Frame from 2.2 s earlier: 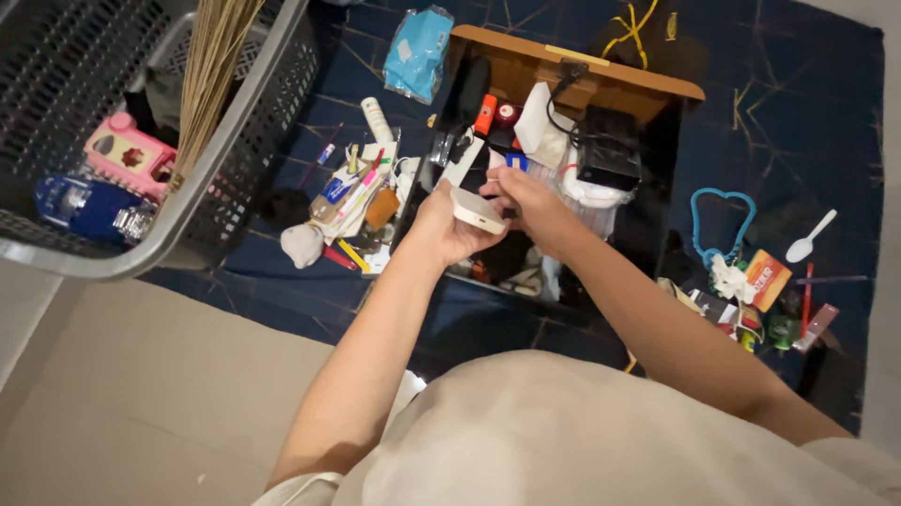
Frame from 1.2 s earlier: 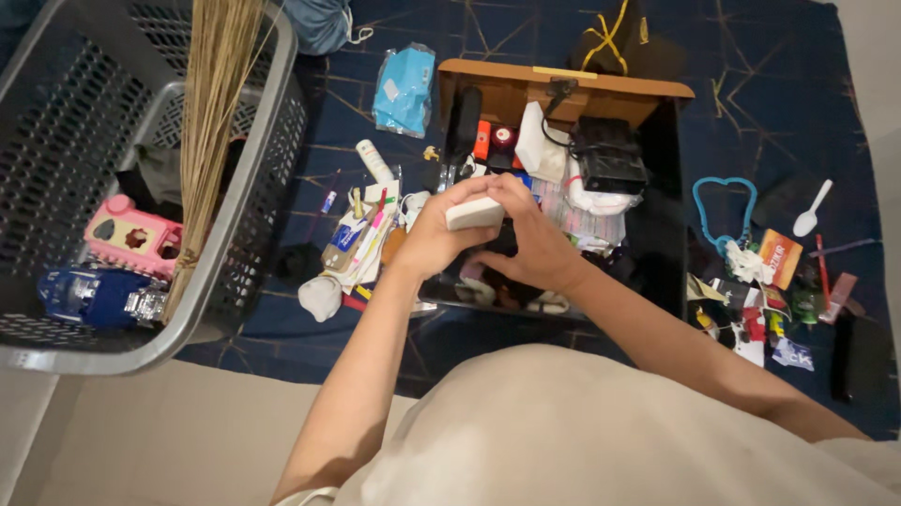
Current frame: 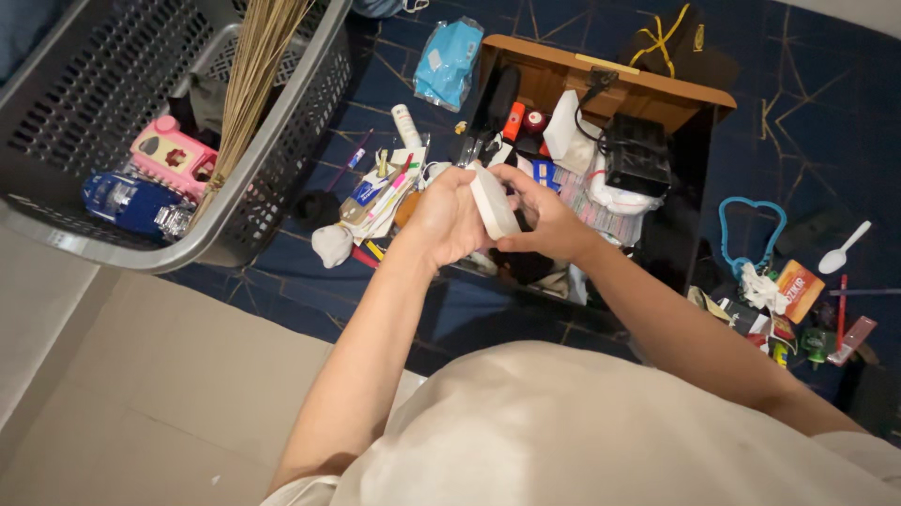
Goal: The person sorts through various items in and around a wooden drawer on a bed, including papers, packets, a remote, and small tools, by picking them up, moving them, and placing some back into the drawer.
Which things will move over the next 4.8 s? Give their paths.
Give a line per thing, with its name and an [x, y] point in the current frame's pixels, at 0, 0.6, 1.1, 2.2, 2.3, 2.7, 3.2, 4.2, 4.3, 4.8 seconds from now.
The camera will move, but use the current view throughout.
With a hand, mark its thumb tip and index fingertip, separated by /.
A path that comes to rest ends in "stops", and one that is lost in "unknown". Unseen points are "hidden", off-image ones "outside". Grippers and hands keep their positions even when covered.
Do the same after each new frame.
white power bank: [493, 202] [476, 177] [524, 223] [505, 183] stops
clear plastic wrapper: hidden hidden hidden [571, 177] [623, 186] [695, 377] stops
plain black sock: hidden hidden hidden [708, 346] [708, 346] [708, 346] [708, 346] [763, 307] [778, 283] [564, 205]
black sock with orange pattern: hidden hidden hidden [715, 266] [715, 266] [715, 266] [715, 266] [715, 266] [708, 265] [677, 260]
left hand: [472, 169]/[516, 178] [478, 177]/[498, 177] [488, 234]/[486, 235] [537, 220]/[517, 165] [587, 236]/[578, 143] [701, 258]/[699, 219] [735, 298]/[732, 266] [783, 341]/[784, 271] [789, 305]/[798, 259] [585, 208]/[568, 197]
right hand: [498, 250]/[486, 172] [481, 257]/[501, 142] [535, 228]/[527, 233] [561, 197]/[594, 157] [628, 210]/[655, 176] [750, 349]/[740, 332] [734, 323]/[746, 330] [784, 290]/[798, 280] [792, 270]/[787, 261] [673, 269]/[680, 248]

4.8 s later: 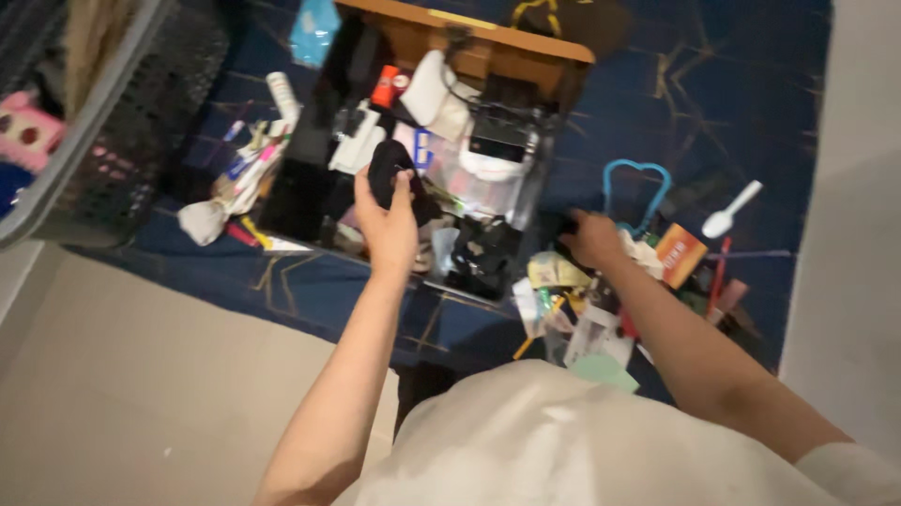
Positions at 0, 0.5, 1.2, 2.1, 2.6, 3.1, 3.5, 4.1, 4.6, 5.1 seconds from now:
plain black sock: [389, 171] [333, 176] hidden hidden [343, 190] [343, 190] [343, 190] hidden hidden hidden
black sock with orange pattern: [566, 229] [538, 139] [294, 179] [360, 175] [427, 190] [399, 211] [424, 160] [362, 178] [366, 181] [358, 182]
left hand: [403, 174]/[389, 163] [358, 166]/[323, 135] [285, 197]/[281, 149] [365, 186]/[348, 133] [385, 238]/[378, 226] [381, 250]/[374, 242] [361, 190]/[357, 189] [336, 157]/[344, 159] [359, 175]/[359, 183] [349, 110]/[387, 148]
right hand: [561, 238]/[570, 216] [542, 119]/[548, 120] [381, 177]/[376, 141] [389, 183]/[389, 149] [505, 134]/[493, 134] [400, 183]/[397, 184] [510, 104]/[508, 105] [389, 184]/[392, 157] [377, 193]/[381, 170] [381, 176]/[359, 162]

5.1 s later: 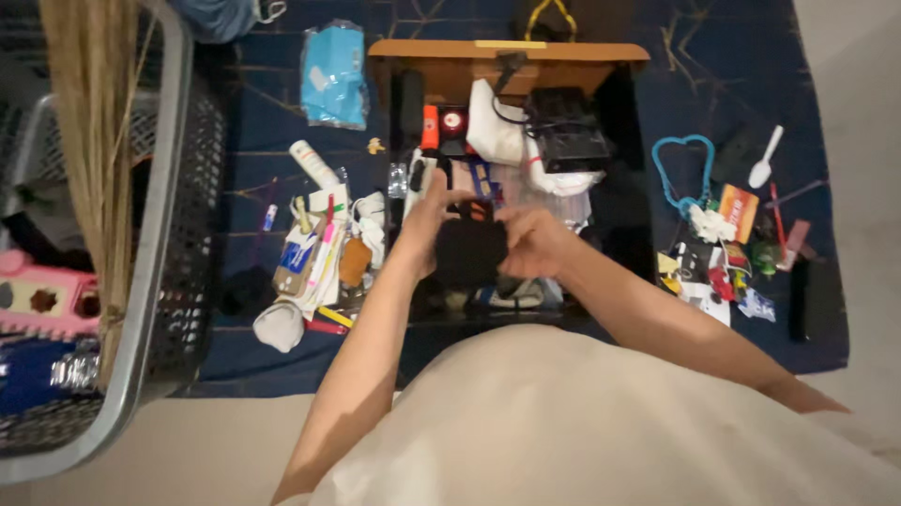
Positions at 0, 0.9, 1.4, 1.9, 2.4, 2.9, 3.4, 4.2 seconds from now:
black sock with orange pattern: [472, 246] [438, 271] hidden hidden hidden hidden hidden hidden
red fabric scrunchie: [721, 282] [721, 282] [717, 278] [714, 274] [619, 204] [598, 234] [582, 258] [582, 258]
folded yellowish paper: [666, 264] [666, 264] [666, 264] [666, 264] [666, 264] [632, 248] [619, 180] [619, 180]
left hand: [437, 174]/[475, 199] [438, 251]/[445, 241] [604, 249]/[591, 231] [707, 262]/[695, 251] [638, 201]/[616, 195] [613, 224]/[581, 221] [733, 200]/[725, 181] [682, 272]/[664, 265]
right hand: [506, 234]/[475, 227] [433, 290]/[434, 281] [711, 235]/[710, 232] [719, 286]/[726, 264] [750, 235]/[736, 219] [640, 251]/[627, 248] [698, 221]/[707, 198] [723, 228]/[719, 213]

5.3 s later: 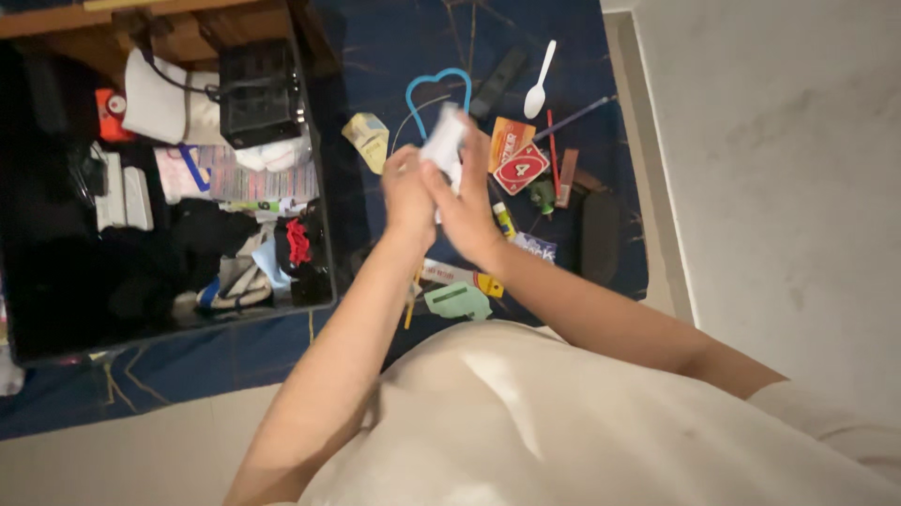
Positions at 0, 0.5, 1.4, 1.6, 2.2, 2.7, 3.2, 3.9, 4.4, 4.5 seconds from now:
clear plastic wrapper: [402, 302] [402, 302] [402, 302] [400, 300] [391, 292] [383, 285] hidden hidden hidden hidden
white paper receipt: [445, 145] [526, 194] [441, 254] [422, 281] [435, 228] [442, 237] [416, 185] [234, 169] [7, 314] outside
light green paper: [458, 301] [458, 301] [398, 296] [377, 302] [381, 262] [378, 295] [370, 222] hidden hidden hidden
white and yellow packaging strip: [465, 278] [465, 278] [465, 278] [401, 270] [415, 263] [422, 263] [411, 163] [205, 270] hidden hidden
blue and white wrapper: [534, 249] [534, 249] hidden hidden [441, 269] [486, 264] [427, 256] [286, 237] hidden hidden
left hand: [409, 158]/[415, 153] [461, 253]/[439, 243] [395, 310]/[388, 315] [384, 316]/[380, 321] [404, 273]/[388, 283] [385, 302]/[379, 308] [394, 221]/[385, 213] [158, 246]/[179, 208] outside/[25, 244] outside
right hand: [424, 168]/[452, 122] [520, 178]/[518, 191] [443, 266]/[442, 252] [421, 294]/[411, 250] [427, 244]/[436, 233] [451, 248]/[449, 240] [414, 201]/[397, 185] [190, 174]/[226, 199] outside outside

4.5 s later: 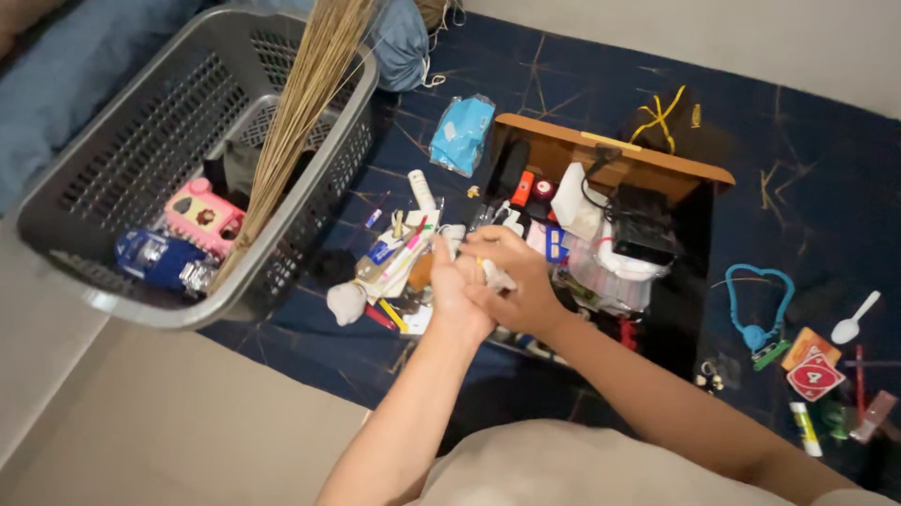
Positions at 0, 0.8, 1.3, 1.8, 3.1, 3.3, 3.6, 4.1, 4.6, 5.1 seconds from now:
white paper receipt: [496, 275] [534, 120] [534, 91] [589, 161] outside [882, 394] hidden hidden hidden hidden
blue plastic bag: [462, 135] [471, 133] [460, 98] [521, 186] [811, 426] [817, 397] [844, 378] [801, 187] [731, 243] [735, 246]
purple pen: [870, 363] [870, 363] [870, 363] [870, 363] [870, 363] [870, 363] [870, 363] [851, 362] [841, 370] [803, 343]
red pencil: [860, 381] [860, 381] [860, 381] [860, 381] [860, 381] [860, 381] [860, 381] [860, 381] [860, 381] [791, 371]
left hand: [439, 240]/[491, 231] [467, 147]/[420, 121] [451, 129]/[447, 118] [491, 205]/[489, 176] [846, 345]/[792, 356] [891, 357]/[834, 361] [889, 332]/[845, 341] [779, 195]/[790, 211] [749, 256]/[729, 261] [772, 277]/[718, 259]
right hand: [473, 287]/[464, 250] [507, 111]/[517, 136] [514, 83]/[516, 89] [563, 161]/[559, 169] outside [894, 419]/outside [898, 379]/outside outside [874, 356]/[891, 373] [863, 368]/[866, 368]

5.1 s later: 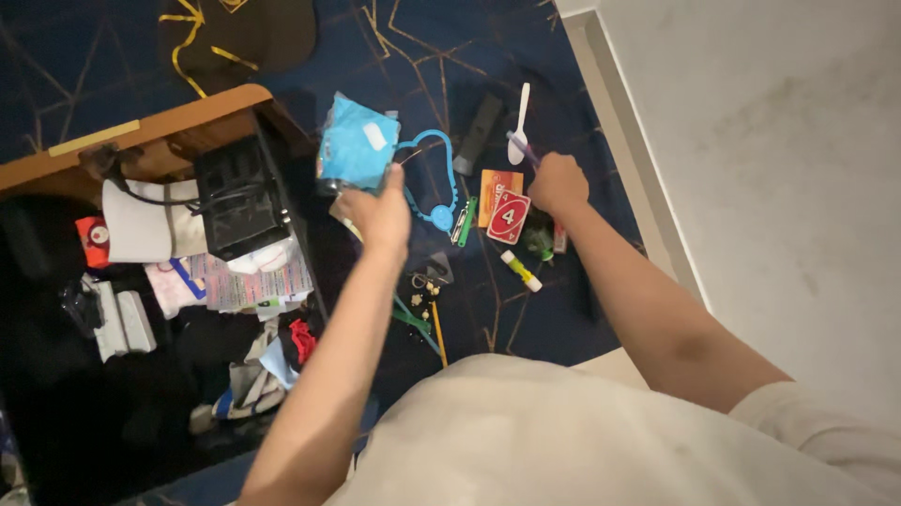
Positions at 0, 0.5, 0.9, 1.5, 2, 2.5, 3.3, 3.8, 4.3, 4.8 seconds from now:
blue plastic bag: [358, 143] [355, 144] [355, 144] [355, 144] [355, 144] [350, 136] [412, 163] [387, 156] [343, 111] [283, 92]
purple pen: [525, 149] [419, 250] [365, 244] [132, 295] [266, 179] hidden hidden hidden hidden hidden
red pencil: [488, 226] [434, 257] [399, 283] [154, 301] [268, 183] [267, 188] [266, 199] stops
crumpled green wrapper: [541, 243] [499, 246] [458, 249] [380, 254] [417, 237] [415, 195] [412, 111] [377, 147] hidden hidden
black remote control: [479, 134] [479, 134] [479, 134] [479, 134] [479, 134] [479, 134] [479, 134] [479, 134] [483, 123] [337, 138]
left hand: [396, 165]/[345, 174] [418, 231]/[441, 232] [366, 256]/[388, 253] [183, 296]/[179, 295] [283, 189]/[265, 181] [300, 197]/[289, 164] [375, 139]/[380, 144] [356, 132]/[354, 129] [326, 117]/[310, 108] [339, 144]/[329, 138]
right hand: [539, 177]/[544, 171] [472, 250]/[462, 237] [511, 249]/[527, 230] [373, 252]/[370, 233] [408, 232]/[401, 210] [332, 199]/[346, 169] [410, 132]/[427, 93] [396, 161]/[388, 152] [451, 172]/[463, 143] [396, 194]/[392, 169]

